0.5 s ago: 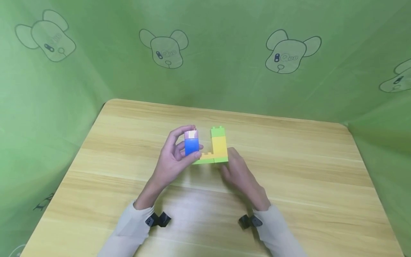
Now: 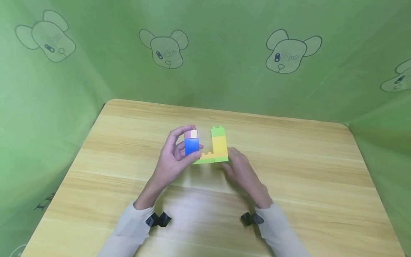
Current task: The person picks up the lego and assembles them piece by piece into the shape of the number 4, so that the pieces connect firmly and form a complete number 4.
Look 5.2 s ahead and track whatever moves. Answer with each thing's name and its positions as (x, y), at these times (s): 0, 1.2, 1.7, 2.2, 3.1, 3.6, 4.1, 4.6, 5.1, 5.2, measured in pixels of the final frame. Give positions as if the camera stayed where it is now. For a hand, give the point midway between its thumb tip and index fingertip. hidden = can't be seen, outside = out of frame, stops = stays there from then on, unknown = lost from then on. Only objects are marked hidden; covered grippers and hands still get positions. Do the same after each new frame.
U-shaped multicolored lego assembly: (207, 156) (197, 142) (196, 133) (199, 135) (199, 136) (202, 137) (212, 168) (218, 162) (220, 164) (220, 165)
yellow and dark green lego stack: hidden (220, 161) (220, 156) (219, 153) (217, 156) (218, 156) (212, 198) (222, 185) (229, 190) (229, 189)
left hand: (205, 140) (193, 132) (193, 133) (199, 135) (201, 137) (203, 137) (214, 156) (213, 153) stops
right hand: (228, 157) (232, 158) (231, 156) (230, 153) (223, 154) (224, 154) (224, 177) (236, 154) (248, 154) (248, 154)

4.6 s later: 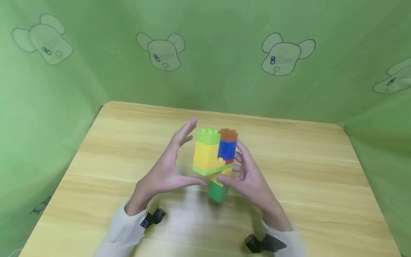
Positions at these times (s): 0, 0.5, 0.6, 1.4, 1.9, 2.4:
yellow and dark green lego stack: (219, 186) (226, 191) (227, 190) (225, 182) (224, 180) (223, 179)
right hand: (233, 155) (244, 155) (245, 155) (237, 153) stops

